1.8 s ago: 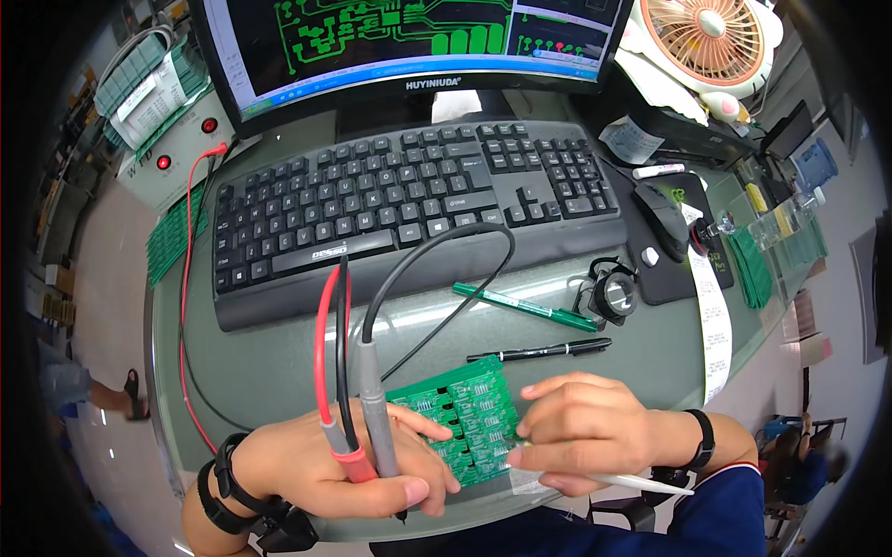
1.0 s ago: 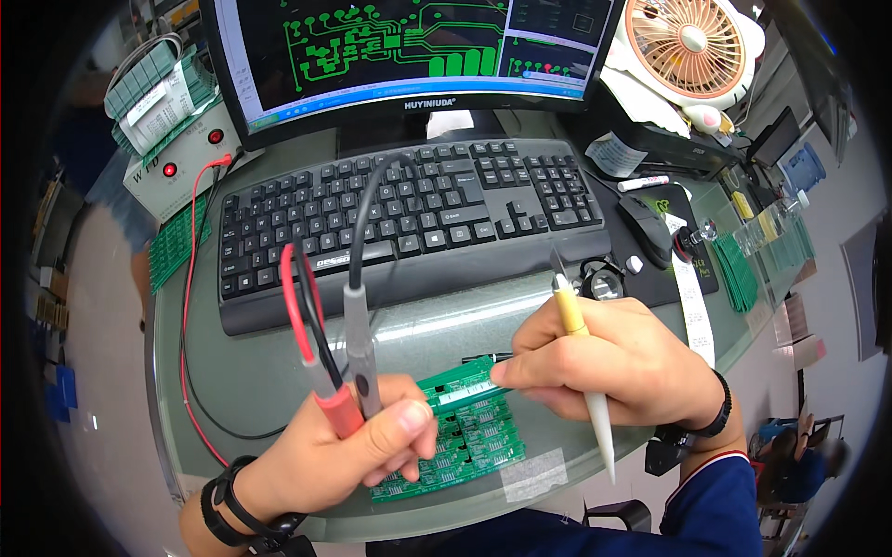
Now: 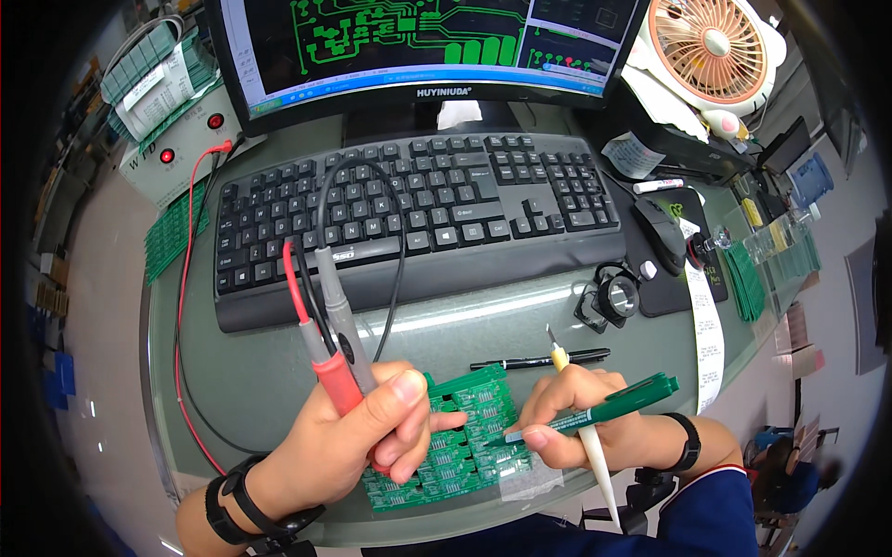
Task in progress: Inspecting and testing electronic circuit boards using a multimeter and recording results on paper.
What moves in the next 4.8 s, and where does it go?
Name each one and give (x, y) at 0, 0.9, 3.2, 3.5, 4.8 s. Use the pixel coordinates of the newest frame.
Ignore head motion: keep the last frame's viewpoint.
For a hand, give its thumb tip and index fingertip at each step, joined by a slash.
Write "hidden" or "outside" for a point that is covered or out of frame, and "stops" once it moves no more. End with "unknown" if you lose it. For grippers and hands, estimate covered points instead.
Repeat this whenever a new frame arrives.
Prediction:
red test probe: (341, 387) (348, 395) (453, 274) (438, 351) (383, 397)
grey test probe: (343, 323) (349, 325) hidden hidden (403, 324)
white and yellow craft knife: (585, 432) (585, 431) hidden hidden (595, 376)
green marker pen: (592, 414) (593, 416) hidden hidden (559, 319)
left hand: (407, 366)/(396, 437) (414, 371)/(400, 439) (487, 312)/(490, 343) (490, 367)/(461, 415) (434, 380)/(448, 425)

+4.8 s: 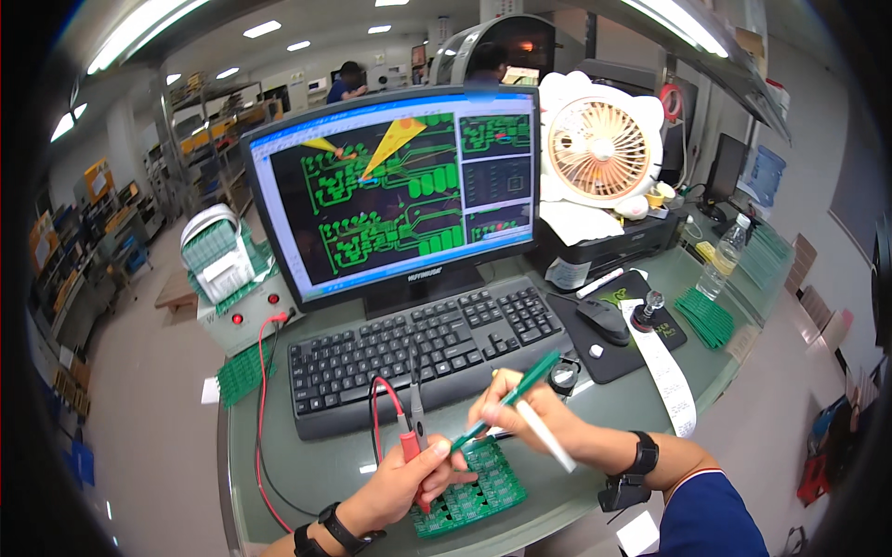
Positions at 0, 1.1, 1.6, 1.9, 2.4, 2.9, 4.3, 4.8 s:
red test probe: (413, 457) (368, 439) (363, 467) (371, 452) (271, 464) hidden hidden hidden
grey test probe: (418, 415) (357, 403) (351, 423) (369, 421) (263, 443) hidden hidden hidden
white and yellow craft knife: (534, 422) (513, 462) (533, 474) (652, 401) (707, 318) (688, 421) (683, 322) (661, 294)
green marker pen: (510, 398) hidden hidden (493, 409) stops
green circuit board panel: (467, 489) (456, 481) (460, 457) (606, 381) (694, 312) (702, 316) stops
left hand: (440, 442)/(455, 471) (375, 407)/(416, 430) (371, 427)/(404, 457) (401, 447)/(422, 471) (282, 444)/(285, 467) (419, 462)/(411, 425) (656, 414)/(649, 375) (656, 414)/(650, 376)
right hand: (487, 404)/(489, 405) (513, 493)/(486, 448) (496, 521)/(496, 446) (616, 438)/(619, 361) (694, 321)/(704, 305) (668, 424)/(666, 405) (659, 320)/(661, 315) (651, 292)/(660, 278)

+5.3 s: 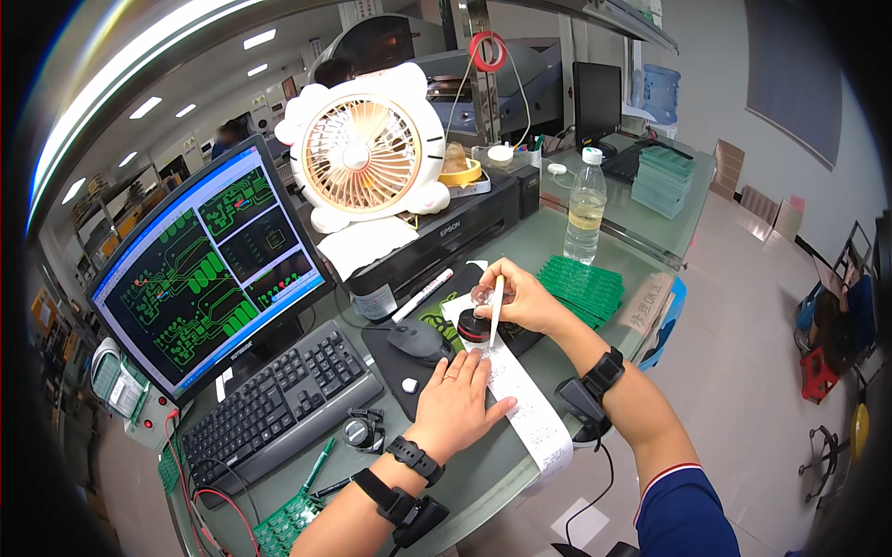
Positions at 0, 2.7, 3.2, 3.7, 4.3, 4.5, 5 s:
white and yellow craft knife: (496, 309) (361, 355) (366, 366) (354, 340) (305, 359) (303, 358) (329, 359)
long white printed paper strip: (519, 394) hidden (504, 376) stops
right hand: (478, 312)/(485, 284) (334, 338)/(341, 334) (334, 358)/(342, 354) (333, 334)/(338, 321) (297, 342)/(302, 329) (305, 335)/(310, 326) (318, 333)/(327, 333)

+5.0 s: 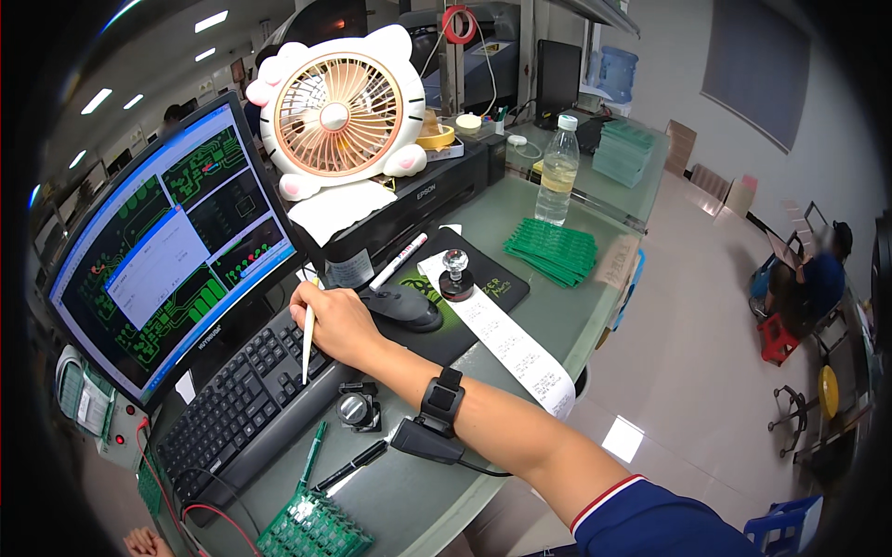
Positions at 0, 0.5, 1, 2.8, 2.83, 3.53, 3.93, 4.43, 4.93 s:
white and yellow craft knife: (308, 336) (314, 337) (354, 296) (381, 324) (389, 328) (414, 318) (406, 326) (386, 350) (365, 361)
right hand: (294, 308)/(303, 307) (298, 309)/(308, 309) (317, 281)/(324, 289) (346, 307)/(347, 305) (352, 312)/(353, 309) (378, 301)/(375, 301) (372, 306)/(369, 307) (356, 333)/(356, 328) (331, 339)/(324, 327)

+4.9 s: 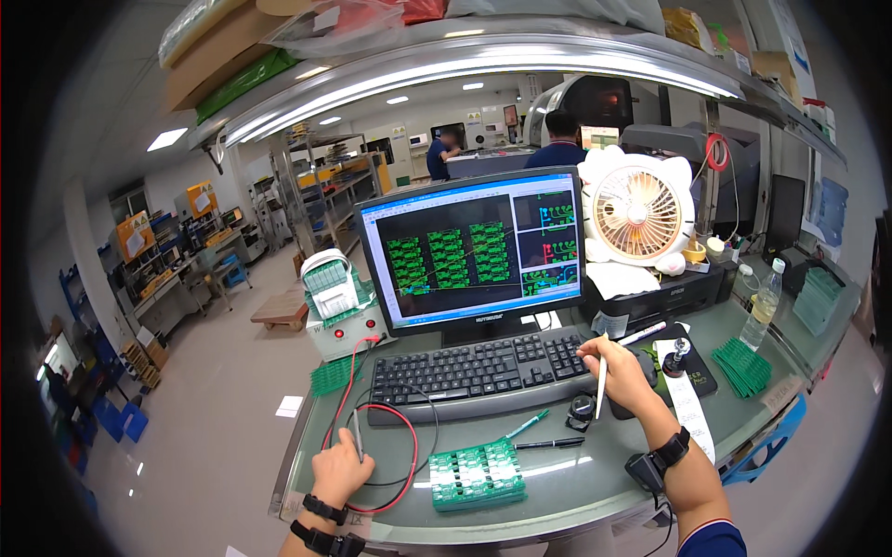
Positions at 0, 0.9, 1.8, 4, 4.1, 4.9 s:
red test probe: (333, 450) (294, 425) (325, 378) (406, 449) stops
grey test probe: (358, 436) (303, 404) (321, 363) (406, 428) stops
white and yellow craft knife: (601, 383) (479, 419) (474, 476) (643, 379) (643, 379) (539, 444)
left hand: (366, 458)/(345, 441) (306, 416)/(305, 422) (321, 356)/(338, 361) (435, 481)/(443, 475) unknown
right hand: (588, 359)/(587, 350) (464, 405)/(463, 399) (448, 487)/(444, 448) (632, 371)/(637, 352) (632, 371)/(636, 352) (502, 426)/(496, 418)

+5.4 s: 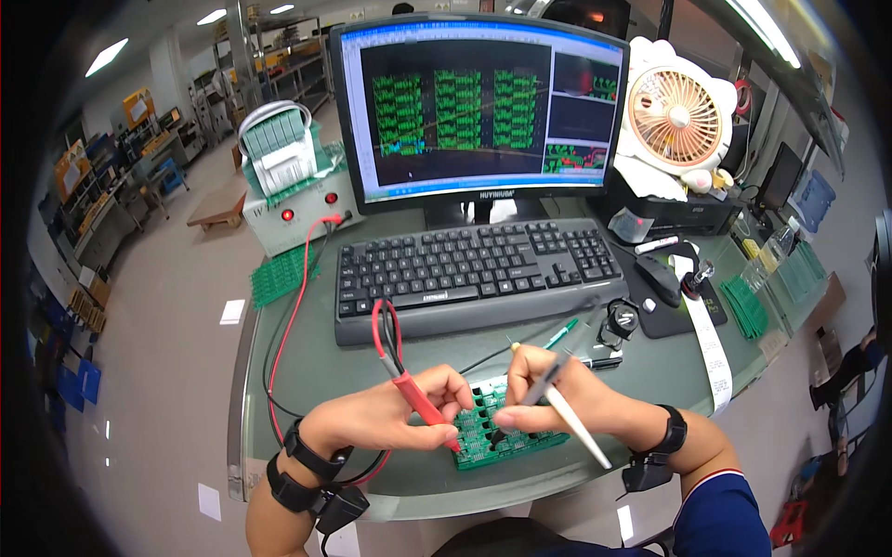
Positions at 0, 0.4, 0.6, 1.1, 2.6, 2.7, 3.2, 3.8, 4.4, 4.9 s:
red test probe: (422, 405) (405, 406) (405, 411) (408, 413) (411, 427) (412, 421) stops
grey test probe: (542, 386) (550, 422) (550, 432) (554, 432) (543, 440) (545, 436) (558, 435) stops
white and yellow craft knife: (567, 415) (569, 438) (559, 450) (558, 451) (549, 458) (549, 457) (560, 457) stops
left hand: (454, 438)/(462, 412) (440, 436)/(448, 412) (439, 440)/(447, 415) (442, 443)/(445, 418) (444, 452)/(443, 433) (442, 449)/(442, 429) stops
right hand: (494, 418)/(517, 400) (506, 452)/(523, 437) (498, 461)/(515, 445) stops

